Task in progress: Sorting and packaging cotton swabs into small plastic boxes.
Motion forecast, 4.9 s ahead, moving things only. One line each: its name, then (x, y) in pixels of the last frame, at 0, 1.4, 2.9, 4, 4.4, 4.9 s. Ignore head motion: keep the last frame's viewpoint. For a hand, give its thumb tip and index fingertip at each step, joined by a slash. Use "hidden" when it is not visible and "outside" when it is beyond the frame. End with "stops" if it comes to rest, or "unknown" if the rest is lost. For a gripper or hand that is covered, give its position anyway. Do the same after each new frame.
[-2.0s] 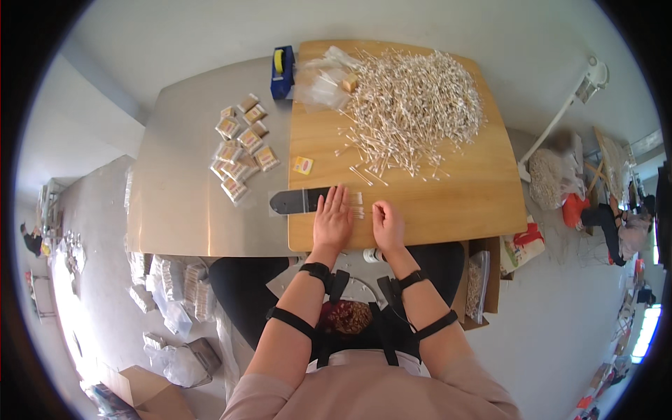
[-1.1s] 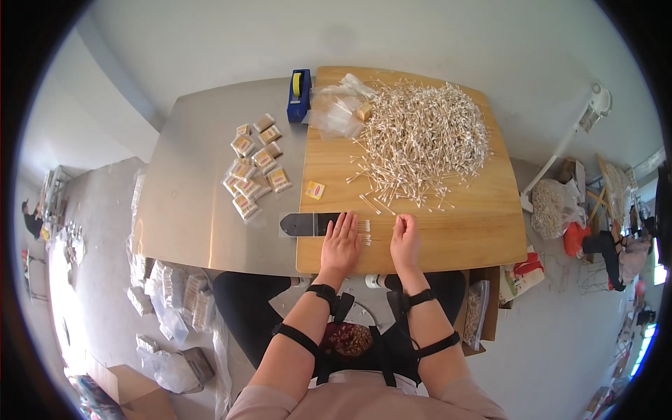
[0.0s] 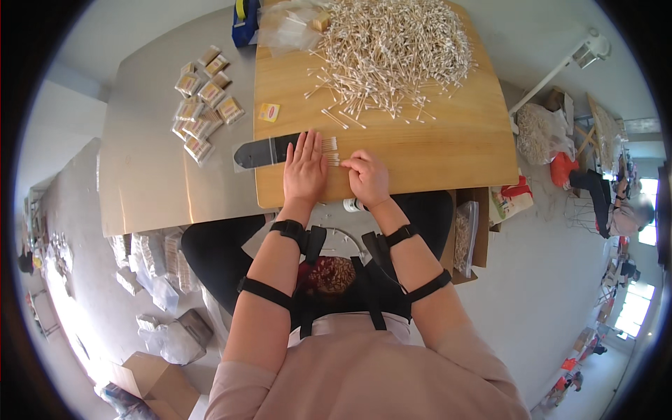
row of cotton swabs: (326, 151) (325, 151) (326, 146) (287, 150) (278, 151) (274, 153)
left hand: (324, 156)/(317, 133) (324, 155)/(317, 132) (327, 156)/(319, 135) (272, 155)/(266, 159) (271, 156)/(267, 160) (238, 141)/(248, 127)
right hand: (353, 168)/(345, 167) (348, 162)/(339, 152) unknown

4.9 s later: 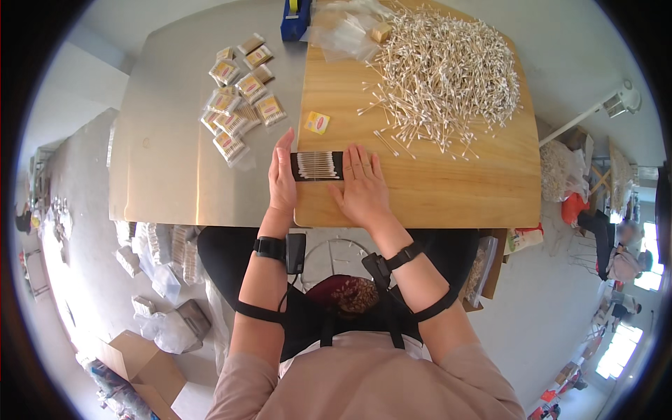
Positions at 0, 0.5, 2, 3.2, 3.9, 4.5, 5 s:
yellow label card: (316, 122) (316, 122) (319, 123) (336, 159) (321, 166) (313, 165) (311, 166)
left hand: (280, 149)/(290, 133) (268, 148)/(288, 129) (310, 159)/(302, 135) (287, 149)/(298, 137) (275, 150)/(291, 133) (268, 151)/(284, 134) unknown
right hand: (332, 184)/(349, 151) (321, 181)/(342, 147) (324, 129)/(334, 115) (337, 160)/(345, 154) (328, 159)/(331, 154) (324, 159)/(329, 156) (327, 164)/(336, 153)

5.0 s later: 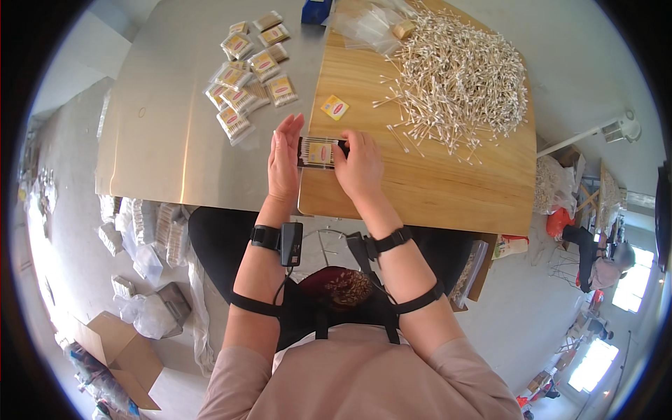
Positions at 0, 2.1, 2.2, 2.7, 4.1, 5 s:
right hand: (333, 152)/(343, 141) (387, 160)/(391, 159) (385, 161)/(387, 160) (411, 147)/(412, 146) (384, 155)/(386, 154) (417, 146)/(420, 142)

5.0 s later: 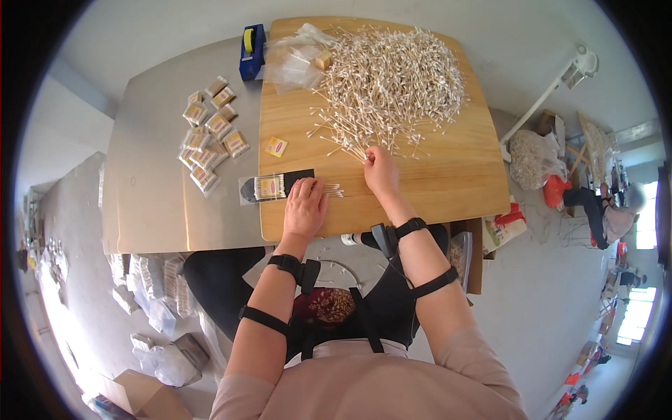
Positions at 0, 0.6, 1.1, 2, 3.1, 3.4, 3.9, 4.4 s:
left hand: (324, 197)/(320, 181) (318, 191)/(313, 173) (315, 191)/(311, 171) (310, 195)/(310, 184) (311, 192)/(310, 177) (310, 192)/(309, 177) (316, 190)/(313, 171) (324, 193)/(317, 175)
right hand: (366, 160)/(367, 155) (353, 166)/(354, 166) (342, 168)/(343, 167) (330, 186)/(332, 184) (336, 160)/(338, 160) (351, 171)/(347, 168) (346, 170)/(346, 166) (345, 166)/(345, 168)

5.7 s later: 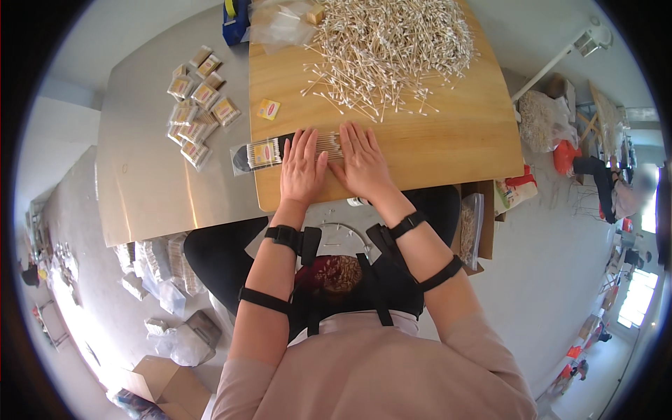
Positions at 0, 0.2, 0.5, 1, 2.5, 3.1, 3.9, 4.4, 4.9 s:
right hand: (333, 162)/(343, 127) (326, 158)/(336, 124) (329, 155)/(331, 125) (331, 156)/(330, 129) (328, 155)/(330, 126) (326, 160)/(330, 132) (348, 153)/(342, 155) (348, 154)/(342, 155) (346, 153)/(339, 150)

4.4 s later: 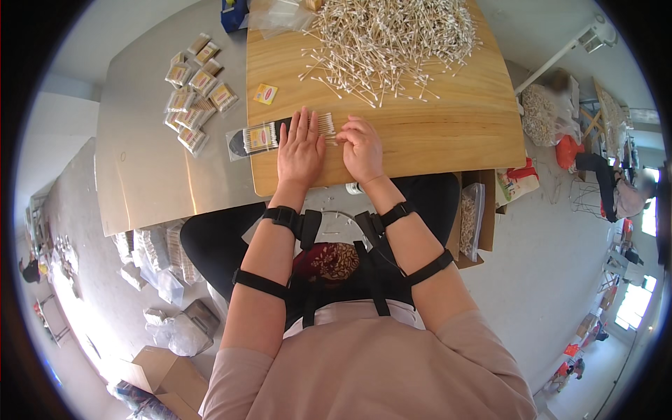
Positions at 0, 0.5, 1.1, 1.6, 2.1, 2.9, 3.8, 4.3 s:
right hand: (346, 138)/(340, 139) (343, 137)/(336, 134) (342, 137)/(334, 128) (341, 136)/(334, 124) (339, 136)/(333, 121) (343, 122)/(338, 106) (320, 141)/(322, 117) (323, 141)/(325, 113)

